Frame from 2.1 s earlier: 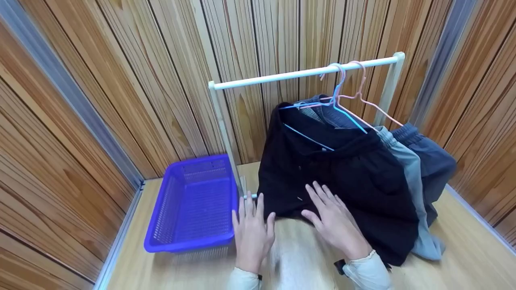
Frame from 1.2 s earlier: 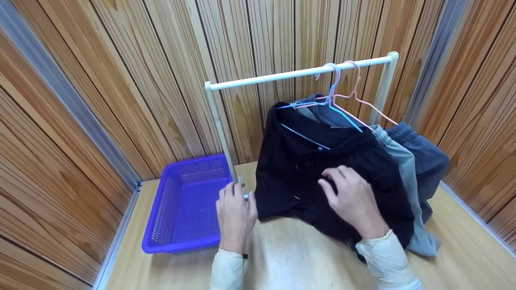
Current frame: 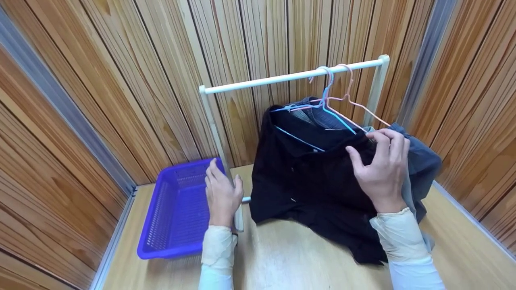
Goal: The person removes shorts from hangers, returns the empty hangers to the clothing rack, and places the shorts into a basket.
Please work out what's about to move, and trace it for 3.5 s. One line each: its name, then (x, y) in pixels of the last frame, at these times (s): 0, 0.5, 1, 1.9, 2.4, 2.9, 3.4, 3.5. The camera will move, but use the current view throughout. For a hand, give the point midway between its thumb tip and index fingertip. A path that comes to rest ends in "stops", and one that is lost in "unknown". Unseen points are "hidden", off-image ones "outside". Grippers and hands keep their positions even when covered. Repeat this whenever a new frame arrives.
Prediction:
left hand: (230, 168) (228, 157) (228, 148) stops

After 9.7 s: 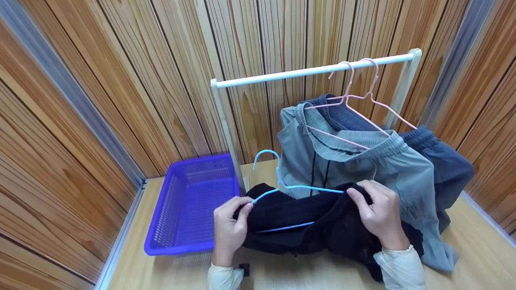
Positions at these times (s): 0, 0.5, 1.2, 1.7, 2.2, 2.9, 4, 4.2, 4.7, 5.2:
black shorts: (321, 226) (321, 226) (320, 228) (321, 228) (322, 227) (320, 225) (320, 240) (321, 243) (323, 246) (325, 250)
blue hanger: (285, 195) (281, 196) (281, 199) (277, 200) (271, 200) (254, 196) (250, 201) (256, 202) (266, 202) (280, 207)
left hand: (259, 203) (255, 204) (264, 201) (260, 204) (254, 206) (240, 204) (241, 207) (247, 207) (256, 207) (269, 209)
right hand: (354, 190) (360, 190) (357, 191) (360, 189) (367, 188) (375, 191) (329, 206) (329, 203) (395, 173) (359, 194)

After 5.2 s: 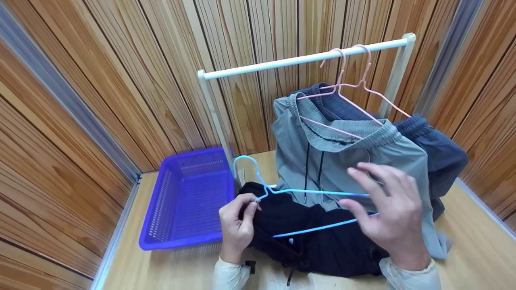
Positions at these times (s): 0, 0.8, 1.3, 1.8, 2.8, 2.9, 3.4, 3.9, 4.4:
blue hanger: (273, 200) (291, 198) (304, 194) (323, 196) (349, 160) (347, 159) (328, 145) (303, 133) (294, 121)
left hand: (261, 201) (261, 199) (249, 196) (250, 194) (268, 202) (272, 205) (256, 185) (221, 157) (225, 149)
right hand: (351, 185) (365, 193) (384, 192) (410, 196) (433, 181) (431, 181) (403, 175) (371, 165) (360, 154)

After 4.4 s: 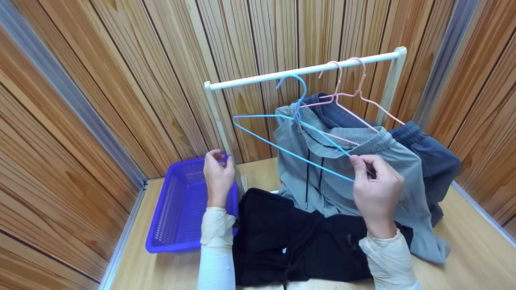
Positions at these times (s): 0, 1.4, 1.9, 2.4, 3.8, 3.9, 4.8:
blue hanger: (294, 129) (254, 122) (251, 124) (248, 126) stops
left hand: (229, 155) (238, 151) (239, 150) (240, 151) (221, 180) (220, 183) (200, 202)
right hand: (357, 160) (301, 144) (297, 146) (296, 147) (330, 183) (330, 184) (290, 211)

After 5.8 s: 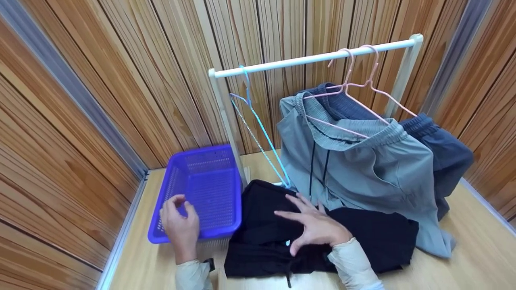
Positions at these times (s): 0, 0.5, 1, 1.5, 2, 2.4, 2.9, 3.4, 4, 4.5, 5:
black shorts: (318, 248) (318, 248) (316, 242) (315, 242) (313, 247) (309, 253) (302, 251) (296, 247) (283, 244) (261, 240) (228, 222)
left hand: (188, 200) (163, 216) (164, 219) (157, 224) (157, 229) stops
right hand: (287, 233) (287, 244) (286, 248) (288, 252) (292, 250) (293, 245) (291, 237) (290, 230) (287, 229) (273, 226) (251, 198)

